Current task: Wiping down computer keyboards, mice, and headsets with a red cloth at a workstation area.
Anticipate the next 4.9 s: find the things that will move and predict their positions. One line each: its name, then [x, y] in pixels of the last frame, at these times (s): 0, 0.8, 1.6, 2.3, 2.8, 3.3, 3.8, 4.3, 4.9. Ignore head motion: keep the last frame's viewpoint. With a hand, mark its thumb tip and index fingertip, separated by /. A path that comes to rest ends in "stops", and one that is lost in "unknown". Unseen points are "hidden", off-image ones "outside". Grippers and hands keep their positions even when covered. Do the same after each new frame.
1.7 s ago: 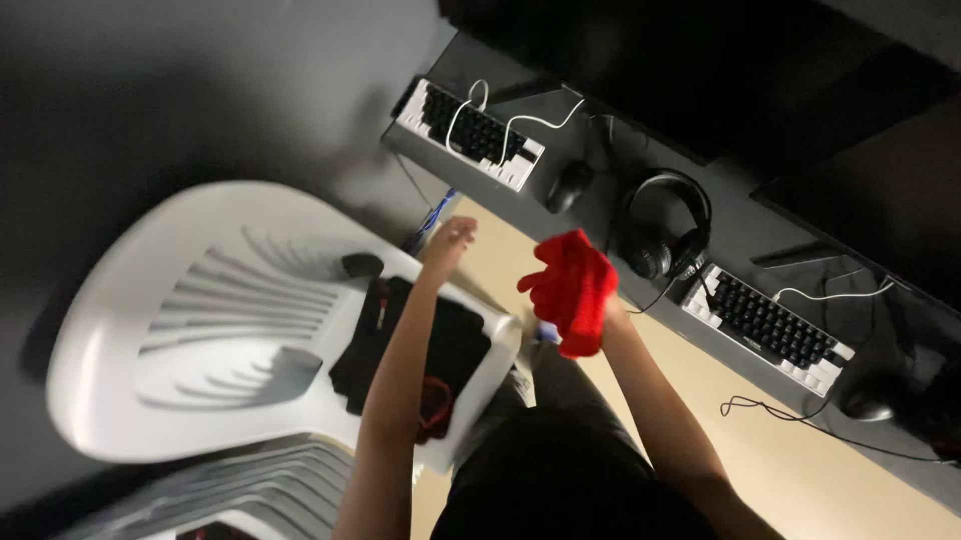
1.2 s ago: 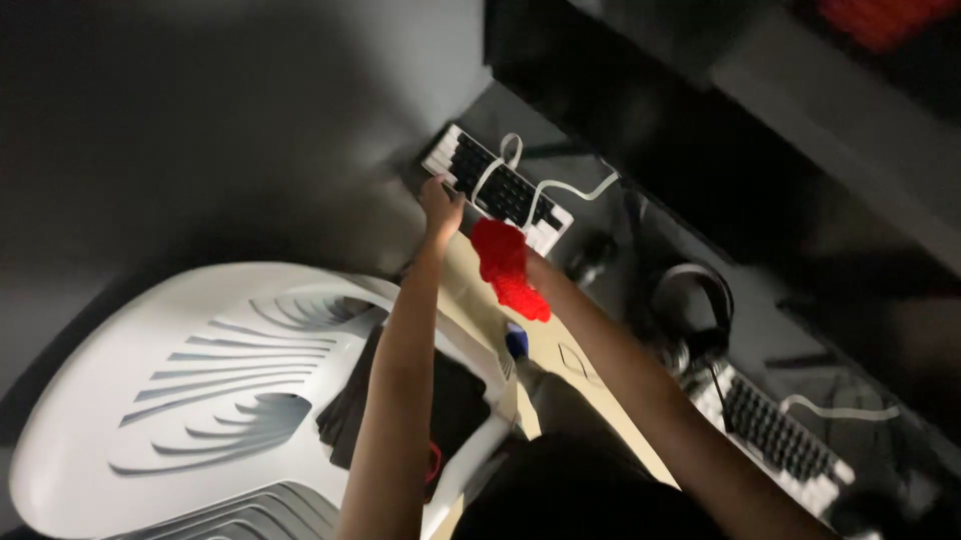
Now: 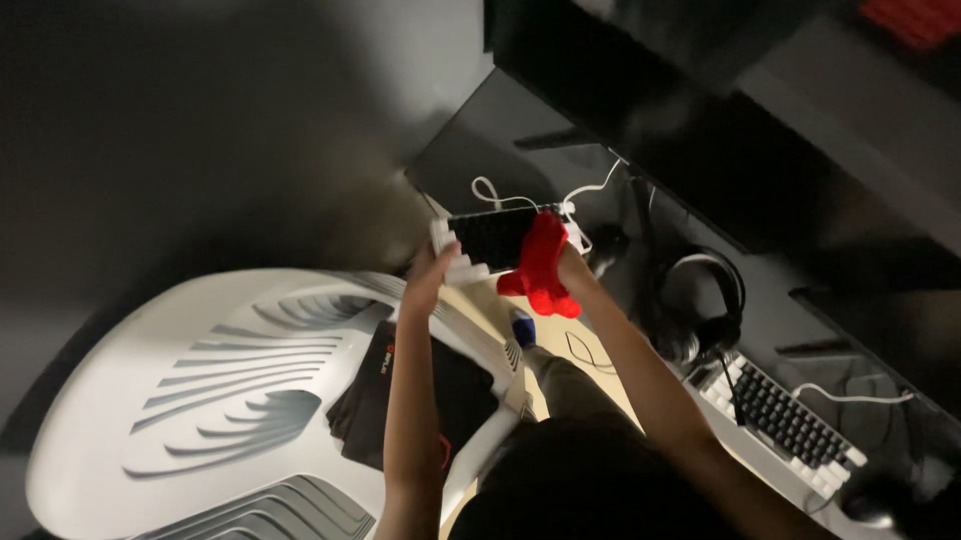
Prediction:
red cloth: [542, 267] [539, 295] [515, 250] [510, 270] [530, 243] [519, 255] [528, 259] [517, 250] [535, 257]
black and white keyboard: [508, 241] [484, 303] [502, 254] [503, 252] [489, 258] [494, 257] [495, 256] [489, 264] [495, 255]
left hand: [454, 243]/[450, 237] [460, 306]/[457, 293] [456, 247]/[465, 240] [455, 237]/[450, 231] [464, 250]/[455, 234] [456, 255]/[442, 252] [453, 250]/[441, 250] [447, 247]/[440, 235] [463, 244]/[451, 230]
right hand: [547, 249]/[538, 248] [540, 317]/[535, 279] [481, 297]/[512, 240] [488, 315]/[492, 276] [522, 232]/[504, 200] [492, 310]/[494, 268] [534, 250]/[523, 250] [484, 288]/[477, 265] [532, 247]/[521, 203]

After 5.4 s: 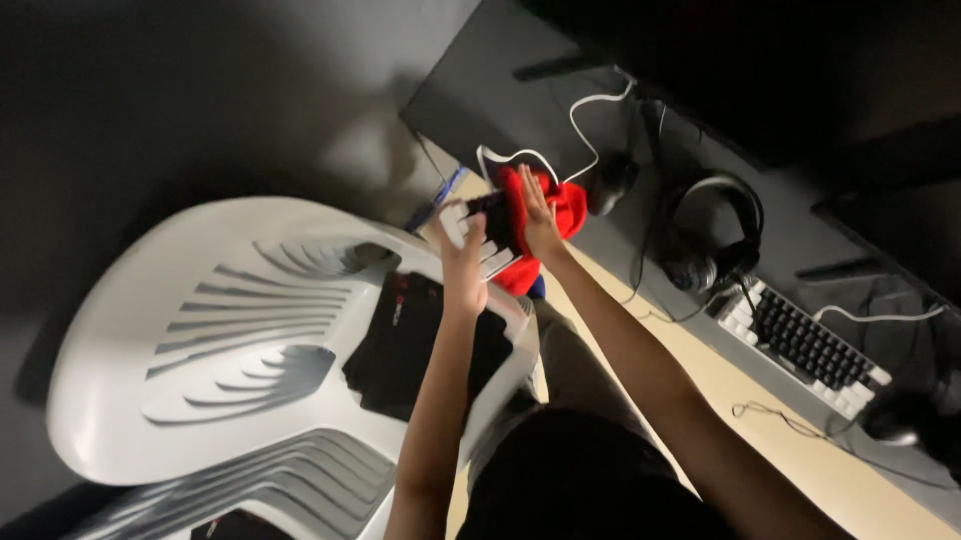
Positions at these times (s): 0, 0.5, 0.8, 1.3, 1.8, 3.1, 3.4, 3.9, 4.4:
red cloth: [541, 222] [555, 209] [551, 216] [529, 193] [526, 210] [534, 182] [546, 181] [488, 208] [487, 245]
black and white keyboard: [497, 228] [498, 233] [504, 240] [481, 219] [491, 233] [494, 188] [515, 171] [463, 193] [481, 182]
left hand: [477, 221]/[456, 201] [476, 252]/[467, 231] [489, 266]/[475, 214] [455, 277]/[433, 214] [470, 292]/[446, 233] [491, 270]/[487, 263] [476, 250]/[464, 235] [454, 210]/[490, 187] [473, 222]/[486, 200]
right hand: [530, 206]/[522, 168] [520, 200]/[520, 173] [524, 217]/[535, 185] [508, 237]/[507, 205] [522, 176]/[529, 152] [523, 187]/[518, 180] [532, 192]/[540, 181] [491, 257]/[500, 216] [485, 283]/[478, 231]

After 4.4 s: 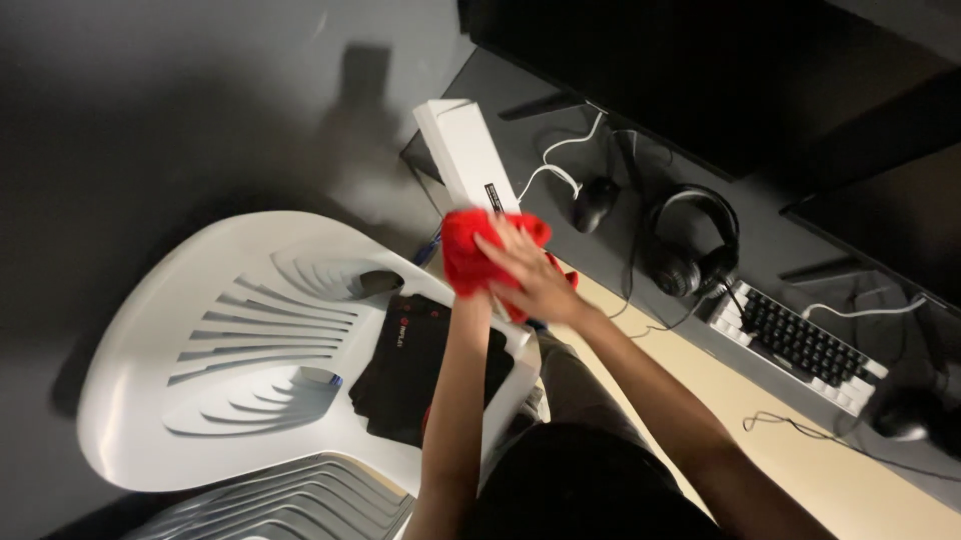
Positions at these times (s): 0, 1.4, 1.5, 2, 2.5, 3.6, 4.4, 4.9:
red cloth: [488, 252] [505, 259] [497, 253] [518, 257] [514, 235] [527, 272] [554, 243] [536, 251]
black and white keyboard: [480, 198] [475, 229] [472, 220] [486, 239] [500, 257] [481, 165] [488, 194] [479, 179]
left hand: [475, 236]/[486, 216] [442, 229]/[476, 203] [440, 228]/[473, 197] [468, 238]/[513, 220] [484, 248]/[519, 243] [471, 181]/[500, 162] [488, 226]/[509, 168] [465, 185]/[506, 153]
right hand: [488, 289]/[478, 238] [479, 194]/[484, 149] [470, 236]/[474, 183] [467, 182]/[473, 146] [467, 189]/[459, 157] [519, 170]/[517, 187] [589, 201]/[569, 208] [561, 206]/[542, 206]

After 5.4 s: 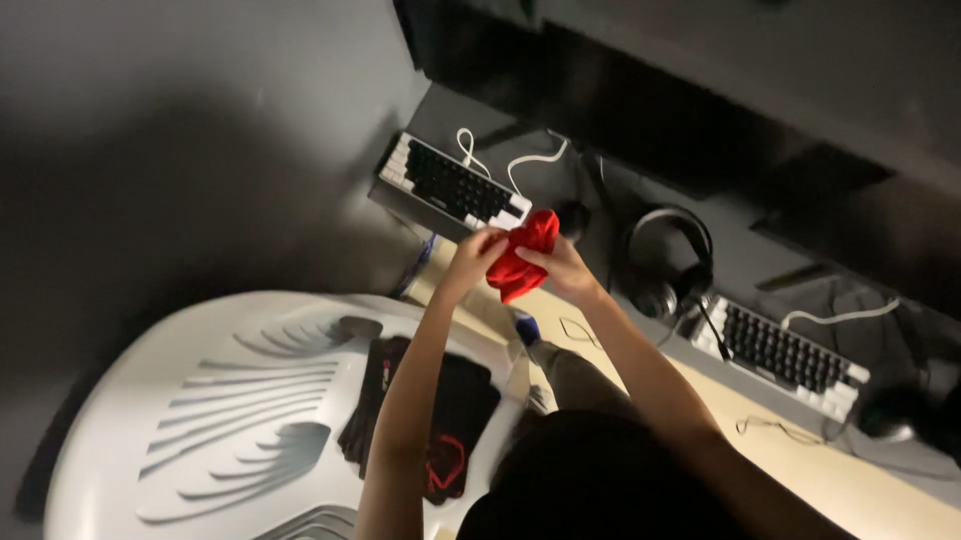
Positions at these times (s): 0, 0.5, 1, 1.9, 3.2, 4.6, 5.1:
red cloth: [522, 255] [566, 265] [602, 286] [579, 270] [577, 289] [569, 256] [553, 260]
black computer mouse: [571, 220] [583, 218] [588, 216] [658, 261] [672, 242] [577, 279] [647, 274]
left hand: [505, 242]/[507, 237] [536, 199]/[540, 195] [561, 244]/[536, 213] [576, 286]/[556, 236] [548, 254]/[552, 239] [492, 284]/[500, 268] [567, 293]/[572, 274]
right hand: [527, 246]/[522, 235] [577, 276]/[556, 259] [613, 286]/[589, 269] [591, 233]/[571, 229] [568, 292]/[573, 264] [585, 226]/[563, 224] [549, 286]/[553, 264]

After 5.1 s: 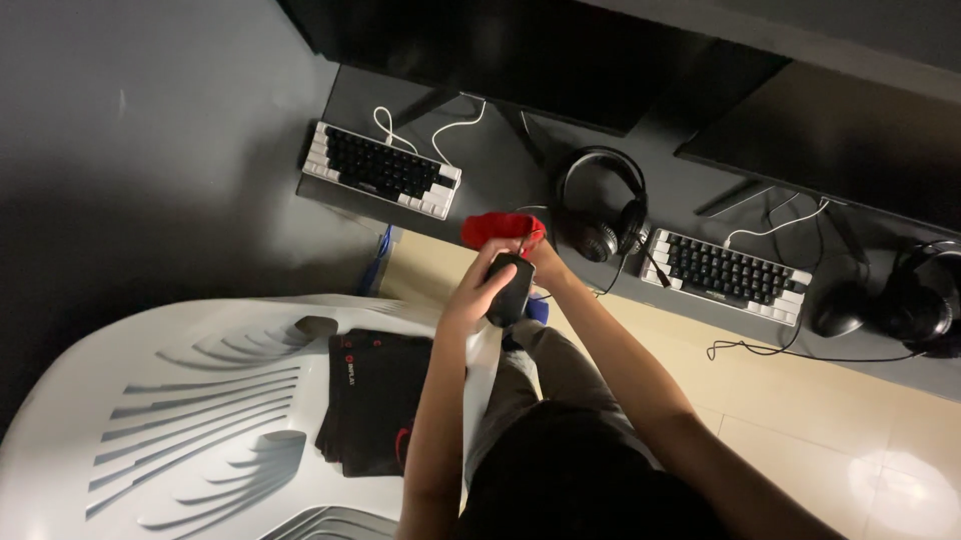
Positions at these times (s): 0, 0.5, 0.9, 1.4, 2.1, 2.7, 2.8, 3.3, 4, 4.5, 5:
red cloth: [503, 231] [532, 226] [515, 233] [521, 229] [525, 234] [519, 221] [521, 214] [523, 191] [568, 202] [538, 189] [544, 184]
black computer mouse: [508, 288] [462, 307] [485, 263] [492, 299] [501, 224] [512, 207] [516, 201] [501, 201] hidden hidden hidden
white keyboard cable: [437, 135] [437, 135] [437, 135] [437, 135] [437, 135] [437, 135] [437, 135] [437, 135] [437, 135] [472, 110] [467, 72]
left hand: [514, 268]/[516, 247] [444, 284]/[469, 274] [482, 234]/[485, 232] [487, 288]/[492, 282] [481, 214]/[506, 213] [505, 230]/[517, 228] [503, 232]/[511, 226] [483, 236]/[489, 233] [524, 171]/[506, 152] [483, 135]/[480, 115] [484, 129]/[479, 113]
right hand: [504, 259]/[504, 235] [542, 196]/[522, 195] [498, 246]/[486, 218] [529, 200]/[514, 199] [508, 217]/[502, 219] [513, 205]/[500, 203] [517, 188]/[503, 184] [535, 130]/[522, 125] [593, 179]/[577, 165] [559, 156]/[534, 150] [573, 147]/[540, 141]

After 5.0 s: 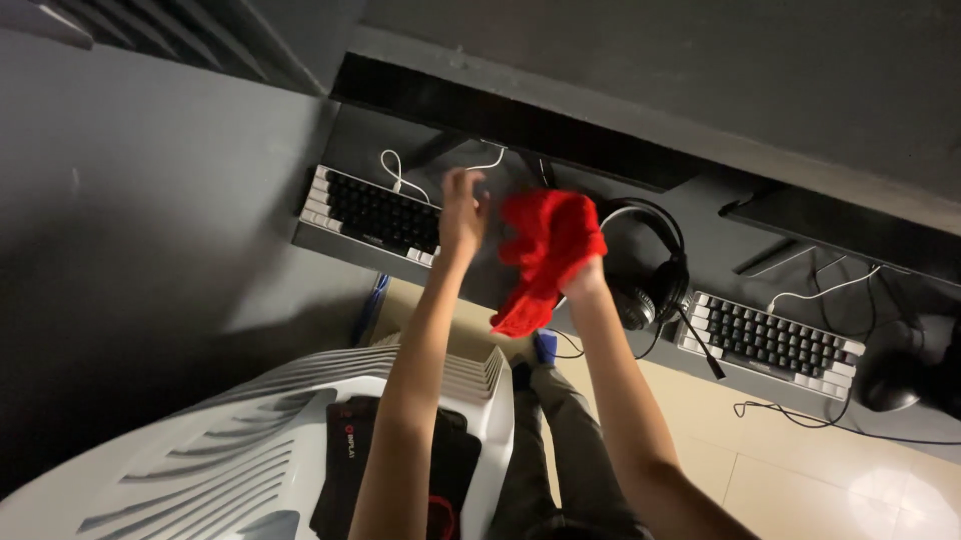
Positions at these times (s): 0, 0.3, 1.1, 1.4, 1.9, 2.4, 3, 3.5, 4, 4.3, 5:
red cloth: [550, 252] [607, 275] [554, 253] [521, 233] [522, 212] [516, 246] [509, 246] [502, 247] [534, 222] [531, 225] [512, 249]
black computer mouse: hidden [549, 262] [539, 216] [539, 216] [539, 216] [539, 216] [539, 216] [539, 216] hidden hidden hidden
white keyboard cable: [475, 168] [475, 168] [475, 168] [487, 150] [503, 175] [523, 147] [522, 160] [521, 170] [483, 204] [486, 213] [508, 169]
left hand: [485, 191]/[480, 174] [548, 267]/[545, 256] [500, 224]/[501, 218] [484, 174]/[480, 146] [515, 207]/[508, 207] [532, 167]/[523, 172] [525, 183]/[519, 181] [517, 185]/[510, 174] [488, 235]/[487, 203] [481, 227]/[476, 204] [516, 179]/[521, 186]
right hand: [582, 214]/[546, 206] [653, 266]/[622, 235] [588, 224]/[557, 212] [538, 195]/[515, 184] [533, 150]/[519, 150] [526, 193]/[507, 184] [515, 214]/[503, 207] [500, 216]/[493, 203] [542, 201]/[544, 187] [536, 203]/[539, 188] [519, 223]/[512, 206]

